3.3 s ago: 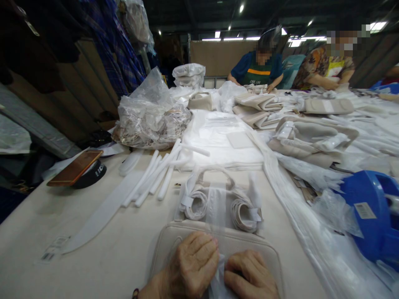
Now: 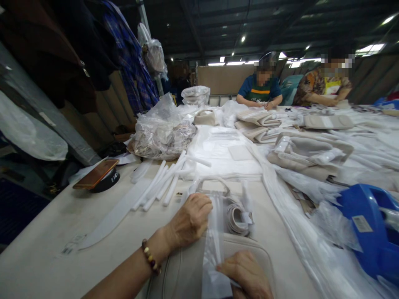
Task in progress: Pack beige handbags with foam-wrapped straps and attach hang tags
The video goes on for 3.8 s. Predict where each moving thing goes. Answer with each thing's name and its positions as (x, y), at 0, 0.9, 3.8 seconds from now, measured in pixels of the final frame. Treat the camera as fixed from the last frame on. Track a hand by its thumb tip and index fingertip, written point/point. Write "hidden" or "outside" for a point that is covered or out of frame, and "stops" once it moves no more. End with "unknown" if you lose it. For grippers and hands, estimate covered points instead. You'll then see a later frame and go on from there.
translucent white foam strip: (213, 245) (212, 256) (209, 264)
left hand: (207, 217)/(214, 212) (206, 268)/(217, 260) outside
right hand: (229, 276)/(218, 272) outside/(216, 279) (213, 277)/(206, 282)

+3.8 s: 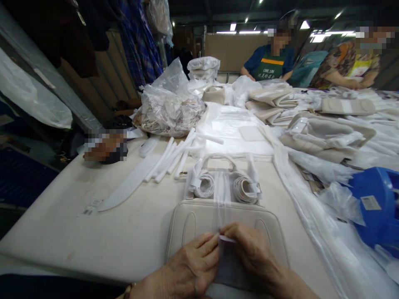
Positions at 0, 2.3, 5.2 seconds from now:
beige handbag with rolled straps: (224, 220) (229, 221) (219, 203)
translucent white foam strip: (224, 228) (226, 240) (247, 198)
left hand: outside/(221, 267) (219, 260)/(224, 213) unknown
right hand: (232, 238)/(224, 241) (227, 281)/(216, 287) outside

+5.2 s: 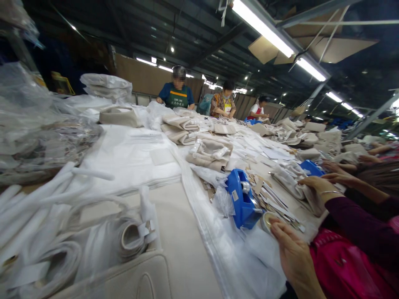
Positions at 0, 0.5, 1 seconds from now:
beige handbag with rolled straps: (94, 274) (94, 274) outside
translucent white foam strip: (97, 257) (97, 257) outside
right hand: (269, 222)/(266, 223) (266, 237)/(269, 242) outside

